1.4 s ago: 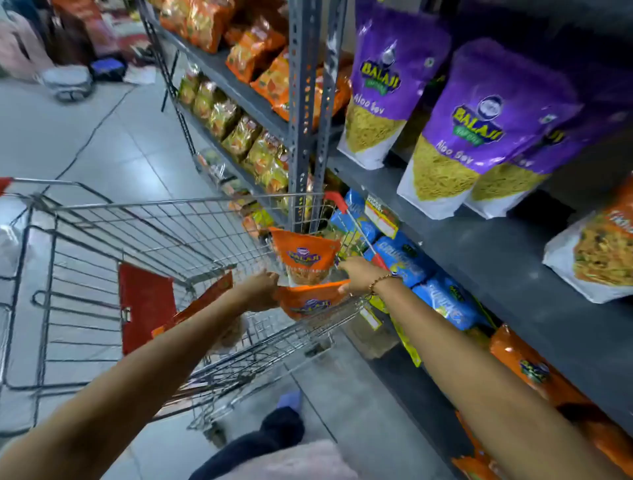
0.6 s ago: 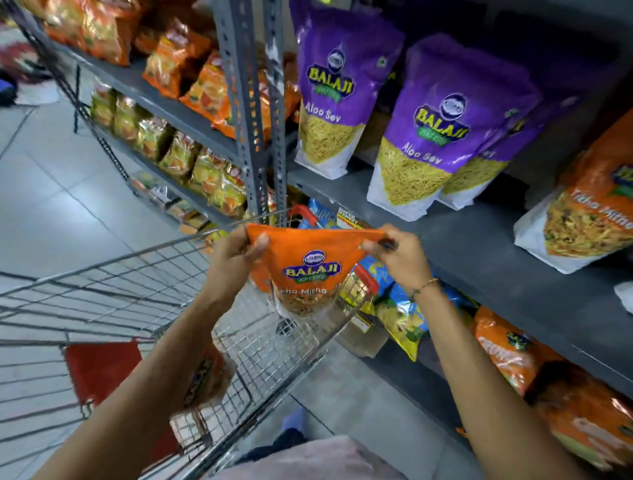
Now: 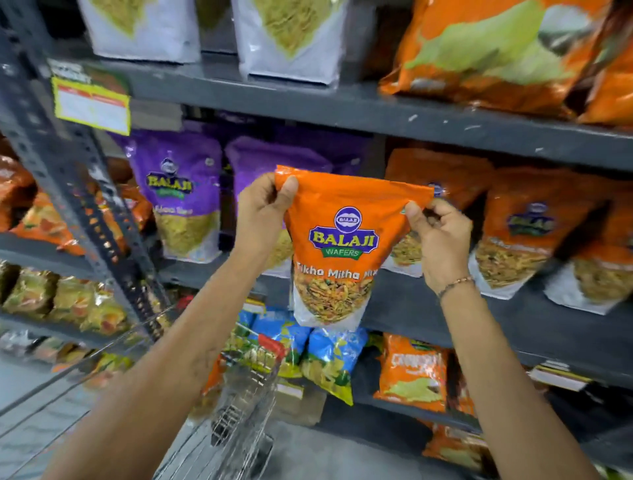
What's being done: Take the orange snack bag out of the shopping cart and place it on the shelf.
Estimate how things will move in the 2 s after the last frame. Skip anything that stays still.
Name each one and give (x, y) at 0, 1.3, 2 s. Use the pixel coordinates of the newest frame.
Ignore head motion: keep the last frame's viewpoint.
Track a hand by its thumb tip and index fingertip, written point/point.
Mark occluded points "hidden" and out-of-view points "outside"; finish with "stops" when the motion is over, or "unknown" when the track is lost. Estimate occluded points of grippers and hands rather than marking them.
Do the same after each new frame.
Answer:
orange Balaji snack bag: (341, 247) (458, 233) (458, 233)
left hand: (293, 180)/(295, 195) (359, 227)/(362, 225) (121, 415)/(109, 391)
right hand: (406, 204)/(406, 204) (430, 249)/(439, 250) (206, 370)/(205, 345)

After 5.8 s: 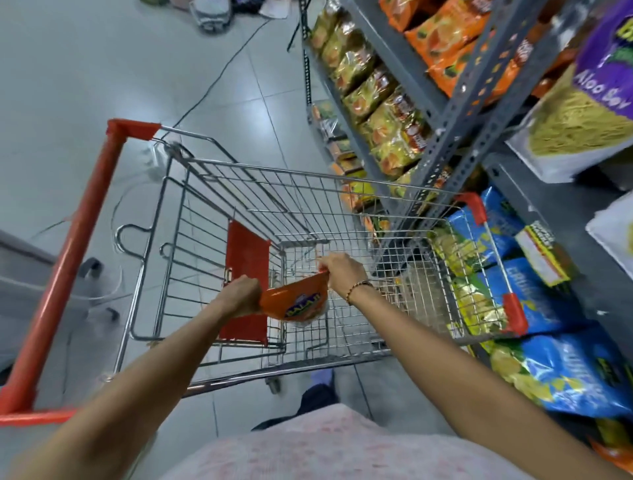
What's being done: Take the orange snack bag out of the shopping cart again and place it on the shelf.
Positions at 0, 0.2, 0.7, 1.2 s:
orange Balaji snack bag: (298, 301) (312, 290) (477, 255) outside
left hand: (262, 307)/(256, 304) (279, 281)/(269, 286) (466, 186)/(465, 194) outside
right hand: (329, 270)/(321, 267) (355, 267)/(346, 267) (566, 281)/(565, 274) unknown

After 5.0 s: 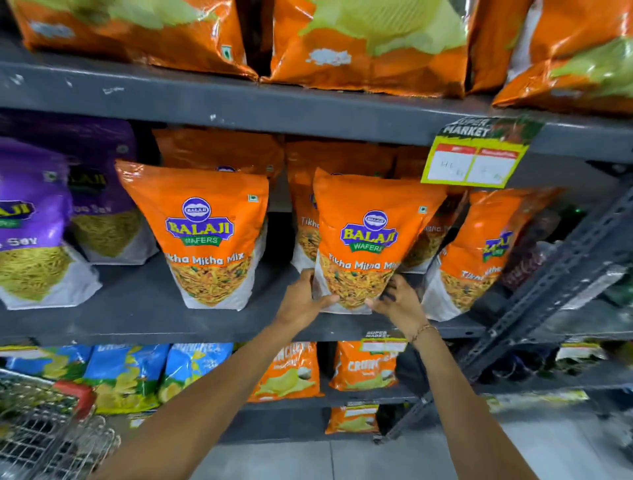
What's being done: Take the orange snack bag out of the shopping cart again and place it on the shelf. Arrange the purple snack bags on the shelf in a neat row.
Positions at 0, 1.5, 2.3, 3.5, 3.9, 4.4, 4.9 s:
orange Balaji snack bag: (366, 240) (327, 246) stops
orange Balaji snack bag: (483, 253) (468, 249) (446, 246) hidden hidden hidden hidden
purple Aloo Sev bag: (28, 228) (28, 228) (28, 228) (49, 226) (78, 222) (73, 221) (73, 221)
left hand: (341, 295)/(320, 277) (430, 305)/(413, 296) (390, 309)/(384, 300) (38, 304)/(22, 281) (63, 296)/(48, 271) outside outside
right hand: (364, 301)/(378, 276) (447, 304)/(468, 280) (419, 310)/(427, 314) (83, 302)/(96, 274) (91, 291)/(121, 262) outside outside

